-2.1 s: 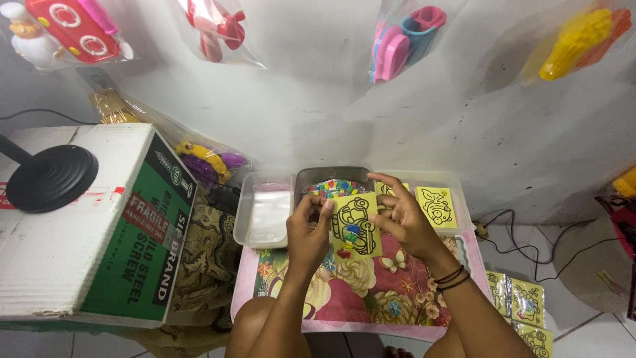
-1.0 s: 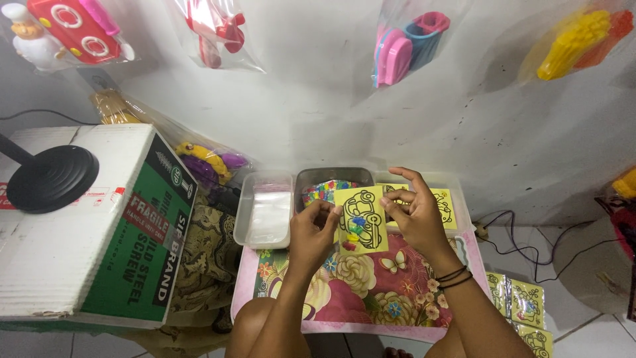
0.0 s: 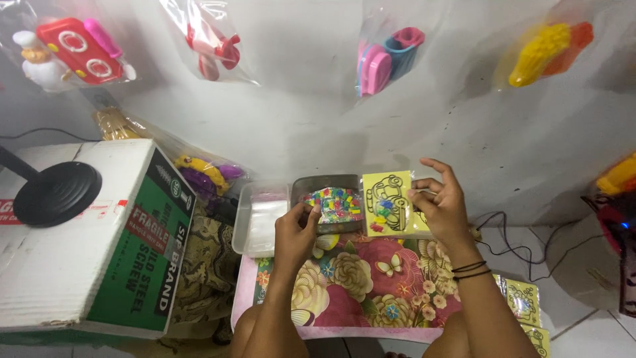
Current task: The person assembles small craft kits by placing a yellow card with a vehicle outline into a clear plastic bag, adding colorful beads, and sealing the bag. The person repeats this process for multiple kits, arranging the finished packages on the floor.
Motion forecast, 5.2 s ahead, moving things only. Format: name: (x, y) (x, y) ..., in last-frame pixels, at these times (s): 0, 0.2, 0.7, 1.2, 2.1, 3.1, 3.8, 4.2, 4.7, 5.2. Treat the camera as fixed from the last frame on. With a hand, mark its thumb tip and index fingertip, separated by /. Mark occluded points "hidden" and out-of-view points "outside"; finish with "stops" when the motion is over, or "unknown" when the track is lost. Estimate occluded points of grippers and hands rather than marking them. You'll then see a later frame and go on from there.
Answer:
bagged yellow car card with beads: (389, 203) (421, 196) (513, 294) (544, 353) (525, 356) (484, 323) (478, 322) (476, 320) (486, 327) hidden
left hand: (318, 207)/(320, 218) (320, 210)/(320, 220) (328, 215)/(327, 222) (312, 202)/(304, 208) (319, 216)/(309, 225) (326, 227)/(317, 232) (324, 230)/(316, 233) (322, 231)/(317, 232) (326, 228)/(320, 229) (319, 227)/(316, 233)
right hand: (412, 195)/(424, 159) (447, 188)/(466, 158) (538, 295)/(559, 282) outside/(589, 355) outside/(550, 354) (464, 314)/(489, 310) (476, 326)/(484, 319) (475, 323)/(482, 319) (500, 328)/(501, 329) (511, 233)/(504, 240)

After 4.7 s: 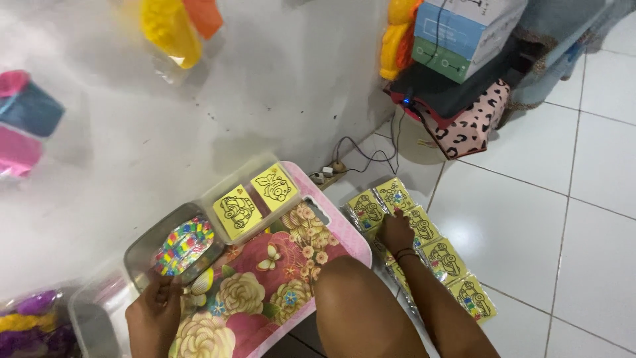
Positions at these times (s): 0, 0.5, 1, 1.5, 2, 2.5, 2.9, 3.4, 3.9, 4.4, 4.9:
clear plastic bag: (70, 351) (70, 351) (70, 351) (70, 351) (70, 351) outside outside outside outside outside outside
left hand: (176, 280)/(176, 283) (158, 293)/(166, 295) (138, 297)/(138, 294) (146, 298)/(145, 295) (153, 301)/(146, 303) (139, 303)/(141, 310) (139, 296)/(140, 292) (178, 292)/(166, 284) (164, 295)/(163, 290) (153, 289)/(155, 291) (165, 295)/(166, 290)
right hand: (385, 231)/(387, 230) (310, 180)/(312, 186) (281, 303)/(280, 298) (246, 310)/(246, 309) (248, 292)/(253, 296) (243, 298)/(250, 300) (173, 292)/(191, 267) (202, 247)/(199, 246) (193, 241)/(190, 236) (192, 233)/(197, 236) (175, 280)/(178, 289)

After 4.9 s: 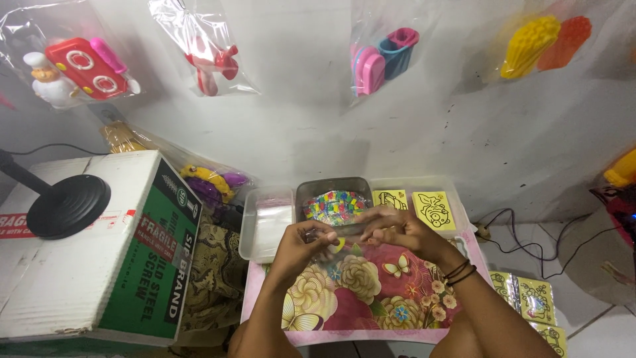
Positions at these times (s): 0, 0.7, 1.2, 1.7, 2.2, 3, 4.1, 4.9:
left hand: (340, 237)/(337, 234) (341, 239)/(339, 239) (337, 241)/(338, 239) (344, 247)/(342, 242) (329, 233)/(331, 230) (325, 229)/(324, 224) (325, 229)/(324, 224) (322, 234)/(323, 227)
right hand: (371, 233)/(358, 240) (392, 212)/(358, 221) (386, 215)/(355, 232) (386, 249)/(375, 221) (420, 206)/(422, 198) (399, 215)/(406, 216) (409, 198)/(408, 195) (406, 197)/(401, 190)

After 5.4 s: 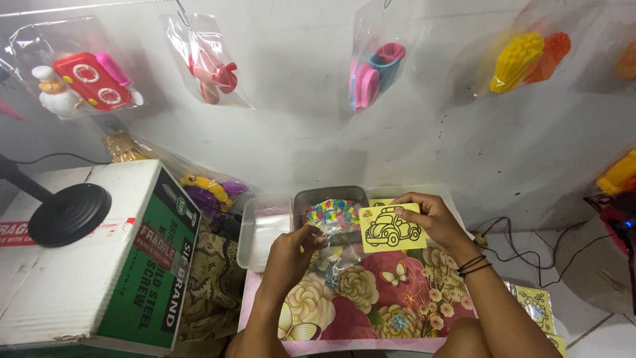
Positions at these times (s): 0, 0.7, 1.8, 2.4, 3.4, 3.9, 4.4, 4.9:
yellow card with car outline: (393, 228) (388, 236) (375, 244) (362, 238) (340, 239) (341, 241) (349, 239) (353, 237)
clear plastic bag: (343, 254) (349, 253) (360, 250) (362, 239) (346, 237) (345, 240) (352, 237) (357, 236)
left hand: (322, 243)/(323, 237) (333, 246)/(333, 239) (339, 249)/(336, 236) (336, 251)/(331, 229) (331, 240)/(327, 227) (333, 247)/(328, 224) (332, 236)/(332, 226) (315, 225)/(324, 226)
right hand: (395, 213)/(389, 207) (388, 220)/(382, 214) (379, 236)/(373, 200) (390, 226)/(379, 190) (382, 228)/(372, 194) (378, 237)/(369, 197) (379, 232)/(375, 191) (382, 229)/(378, 189)

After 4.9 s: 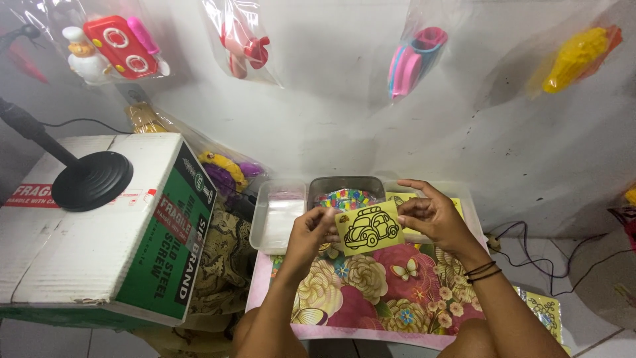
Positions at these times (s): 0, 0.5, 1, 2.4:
yellow card with car outline: (370, 228) (368, 223) (348, 209) (310, 191)
clear plastic bag: (374, 227) (373, 222) (355, 206) (317, 182)
left hand: (333, 212)/(341, 214) (339, 216)/(338, 213) (337, 222)/(337, 218) (302, 203)/(302, 197)
right hand: (401, 222)/(400, 181) (401, 220)/(400, 179) (402, 206)/(407, 170) (333, 245)/(328, 241)

